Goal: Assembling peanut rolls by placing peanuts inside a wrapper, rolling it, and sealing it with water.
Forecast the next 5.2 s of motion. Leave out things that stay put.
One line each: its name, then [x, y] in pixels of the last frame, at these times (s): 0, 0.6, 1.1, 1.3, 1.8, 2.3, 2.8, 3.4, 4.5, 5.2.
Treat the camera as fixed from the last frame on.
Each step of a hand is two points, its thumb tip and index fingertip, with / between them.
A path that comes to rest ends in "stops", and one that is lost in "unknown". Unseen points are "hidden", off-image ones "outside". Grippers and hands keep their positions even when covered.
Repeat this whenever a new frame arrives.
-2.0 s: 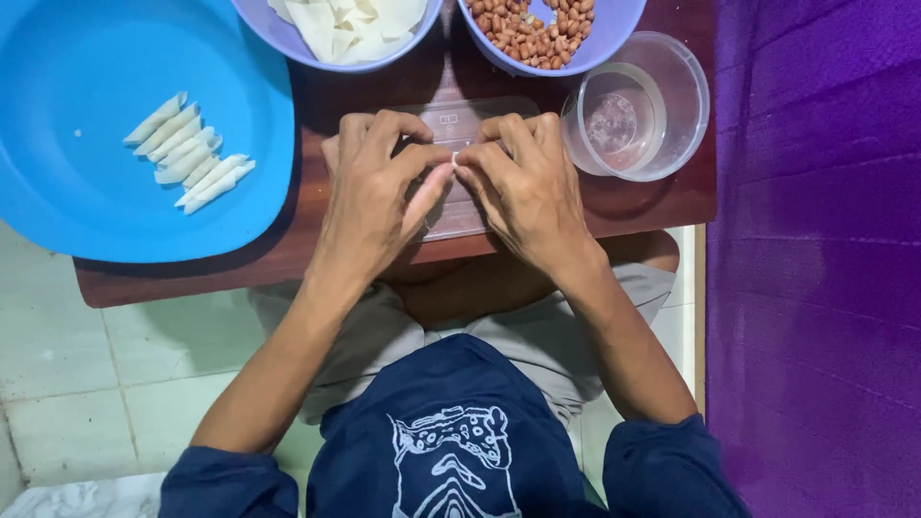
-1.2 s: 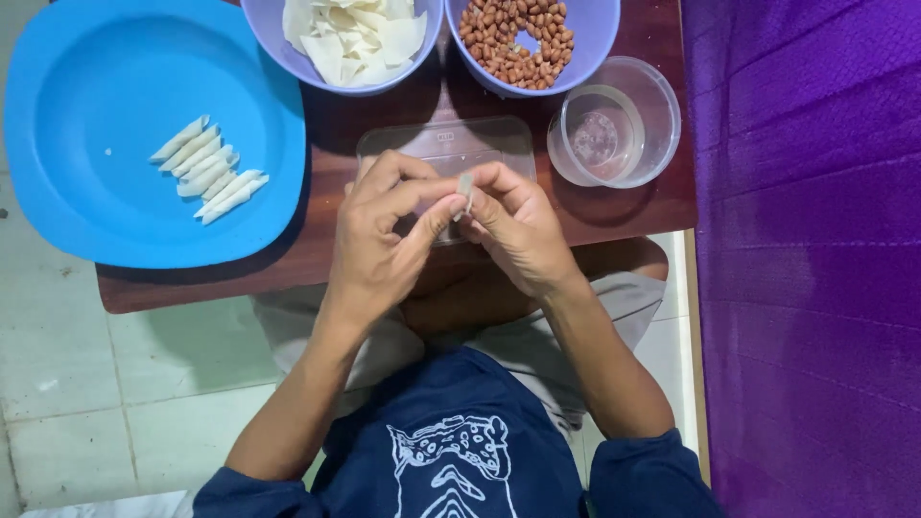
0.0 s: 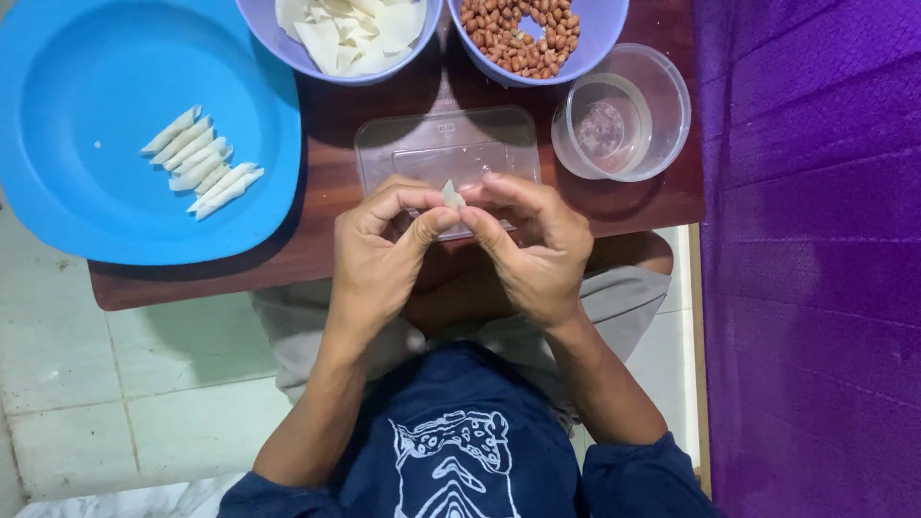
rolled white wrapper: [452, 199] [451, 200] [452, 201] [452, 196] [478, 195] [522, 196] [540, 187] [547, 180] [556, 217] [556, 223]
left hand: [462, 210]/[455, 204] [463, 210]/[451, 202] [466, 212]/[451, 200] [466, 210]/[450, 188] [493, 207]/[482, 194] [539, 210]/[526, 200] [555, 199]/[541, 192] [556, 184]/[542, 193] [560, 223]/[550, 219] [563, 230]/[556, 227]
right hand: [464, 211]/[487, 172] [476, 201]/[498, 155] [468, 210]/[499, 166] [471, 209]/[501, 167] [497, 199]/[525, 162] [551, 201]/[566, 170] [578, 191]/[591, 166] [666, 128]/[611, 149] [573, 222]/[584, 215] [577, 213]/[573, 230]

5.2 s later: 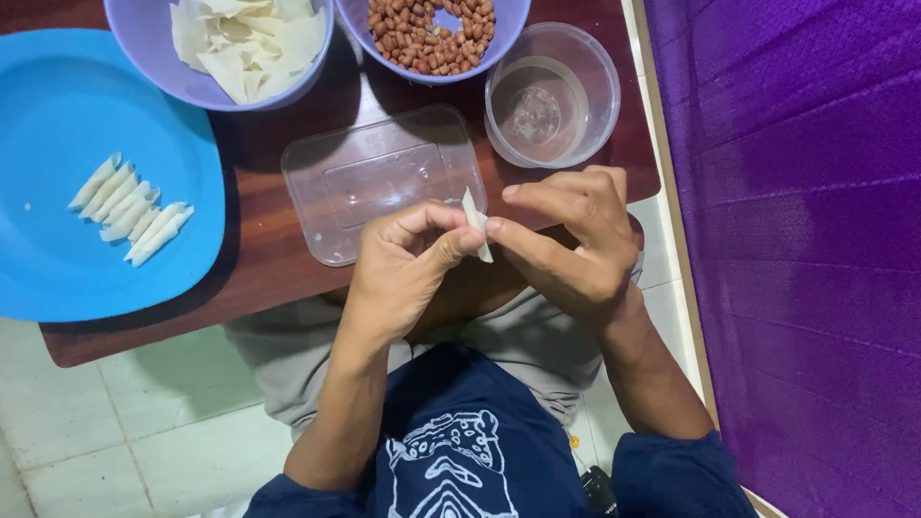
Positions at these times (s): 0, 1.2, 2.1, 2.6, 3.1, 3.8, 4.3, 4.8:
rolled white wrapper: [476, 224] [474, 238] [453, 236] [446, 236] [447, 240] [430, 233] [428, 238] [419, 239]
left hand: [489, 229]/[484, 227] [486, 245]/[483, 245] [480, 248]/[461, 234] [475, 248]/[453, 233] [468, 249]/[449, 233] [461, 240]/[441, 230] [458, 246]/[439, 233] [447, 246]/[429, 233]
right hand: [489, 213]/[487, 232] [479, 239]/[484, 249] [481, 254]/[511, 222] [471, 255]/[502, 232] [482, 241]/[515, 194] [455, 271]/[486, 260] [469, 268]/[497, 262] [462, 267]/[514, 235]

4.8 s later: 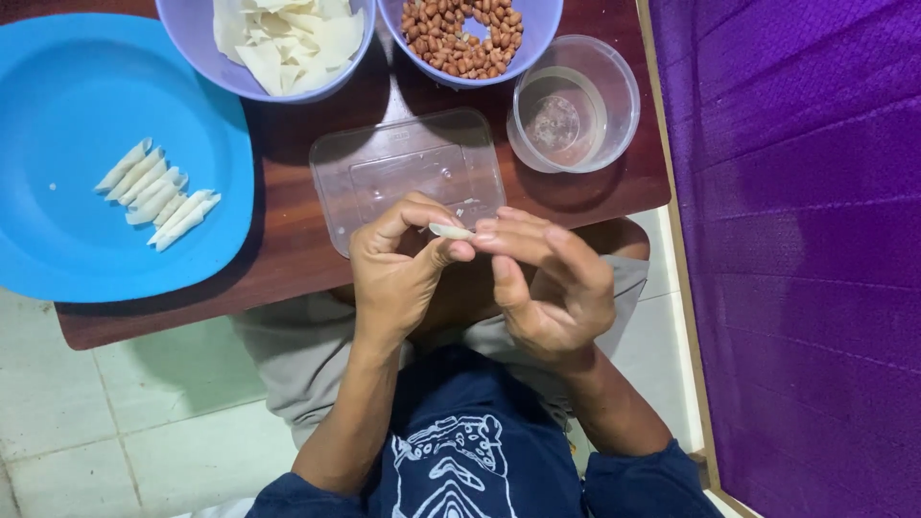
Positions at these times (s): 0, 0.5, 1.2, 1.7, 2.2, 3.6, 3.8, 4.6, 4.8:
rolled white wrapper: [452, 232] [456, 234] [459, 244] [454, 245] [451, 244] [91, 160] [103, 163] [120, 156] [120, 156]
left hand: [475, 241]/[457, 228] [481, 242]/[460, 224] [484, 249]/[460, 237] [482, 248]/[458, 236] [479, 249]/[453, 238] outside [30, 183]/[22, 145] [190, 212]/[184, 179] [354, 209]/[341, 160]
right hand: [494, 259]/[552, 227] [479, 263]/[526, 246] [496, 253]/[481, 236] [501, 253]/[476, 246] [493, 260]/[490, 244] [71, 128]/outside [84, 130]/outside [281, 198]/[294, 197] [418, 186]/[399, 165]

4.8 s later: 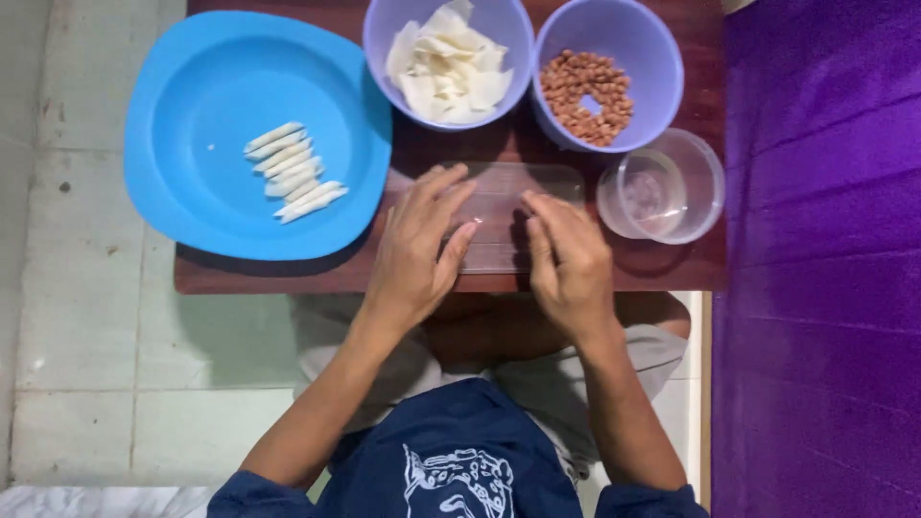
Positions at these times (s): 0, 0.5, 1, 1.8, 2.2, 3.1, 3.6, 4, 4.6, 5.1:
left hand: [476, 225]/[478, 183] [495, 233]/[478, 176] [496, 238]/[483, 179] [495, 234]/[475, 178] [494, 239]/[477, 186] [493, 234]/[476, 187] [484, 227]/[483, 193] [465, 128]/[473, 105] [479, 77]/[479, 79] [502, 198]/[507, 192]
right hand: [534, 219]/[523, 198] [529, 239]/[530, 220] [528, 240]/[532, 217] [527, 240]/[529, 216] [538, 235]/[537, 217] [539, 235]/[534, 218] [541, 233]/[551, 222] [564, 180]/[544, 165] [545, 184]/[542, 152] [535, 216]/[558, 165]

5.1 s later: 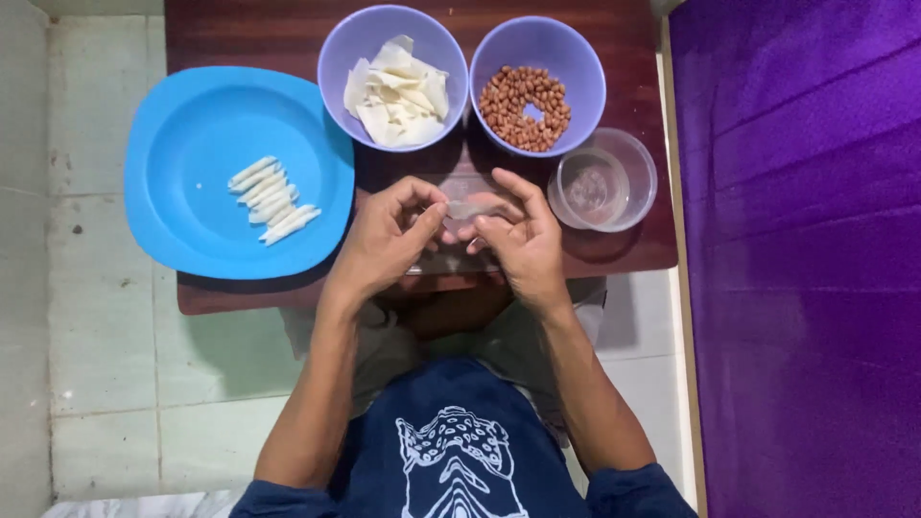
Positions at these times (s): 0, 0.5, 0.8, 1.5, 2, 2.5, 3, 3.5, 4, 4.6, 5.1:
flat white wrapper piece: [465, 209] [467, 226] [470, 225] [471, 221] [460, 229] [467, 232] [467, 232] [461, 226] [463, 227] [468, 226] [465, 238]
left hand: [446, 207]/[451, 201] [456, 220]/[460, 216] [465, 229]/[460, 220] [465, 227]/[469, 219] [457, 222]/[454, 187] [466, 226]/[470, 218] [463, 225]/[468, 218] [456, 231]/[447, 233] [452, 231]/[452, 226] [446, 226]/[450, 210] [455, 236]/[455, 231]
right hand: [482, 219]/[500, 171] [484, 223]/[497, 183] [483, 222]/[494, 185] [489, 220]/[500, 185] [474, 228]/[499, 176] [477, 227]/[495, 184] [478, 225]/[493, 186] [478, 223]/[490, 186] [479, 225]/[485, 192] [477, 228]/[501, 179] [477, 226]/[485, 191]

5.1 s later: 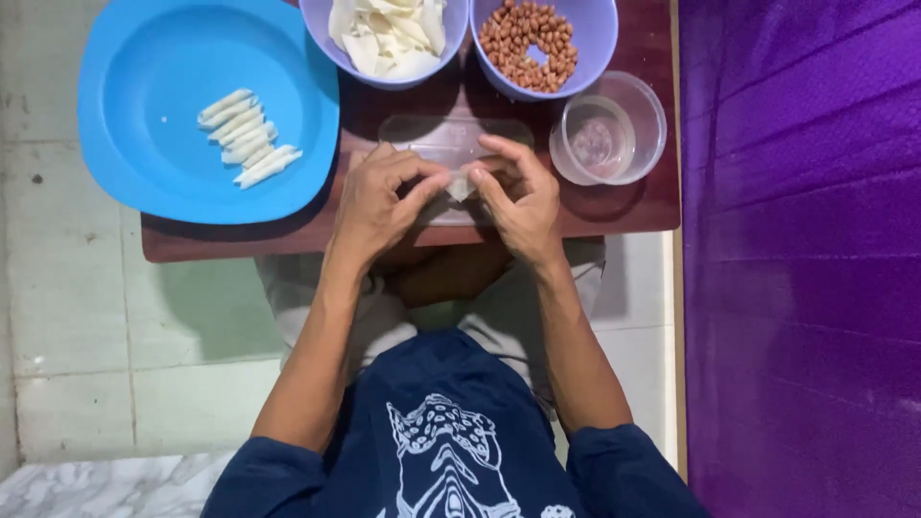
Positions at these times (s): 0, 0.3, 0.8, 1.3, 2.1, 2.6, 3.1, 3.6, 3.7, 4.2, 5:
flat white wrapper piece: [459, 186] [455, 186] [461, 180] [456, 181] [467, 170] stops
left hand: [449, 181]/[449, 177] [447, 176]/[442, 176] [442, 171]/[434, 177] [437, 182]/[432, 188] [456, 170]/[461, 171] [460, 164]/[459, 162] [449, 146]/[451, 155] [446, 156]/[462, 140] [443, 157]/[466, 137] [460, 146]/[477, 111] [461, 164]/[456, 144]
right hand: [473, 173]/[482, 134] [471, 176]/[481, 145] [484, 166]/[491, 139] [479, 165]/[481, 137] [491, 162]/[496, 130] [479, 172]/[491, 139] [487, 167]/[497, 138] [486, 174]/[491, 144] [490, 172]/[501, 139] [476, 185]/[483, 144] [486, 181]/[486, 146]

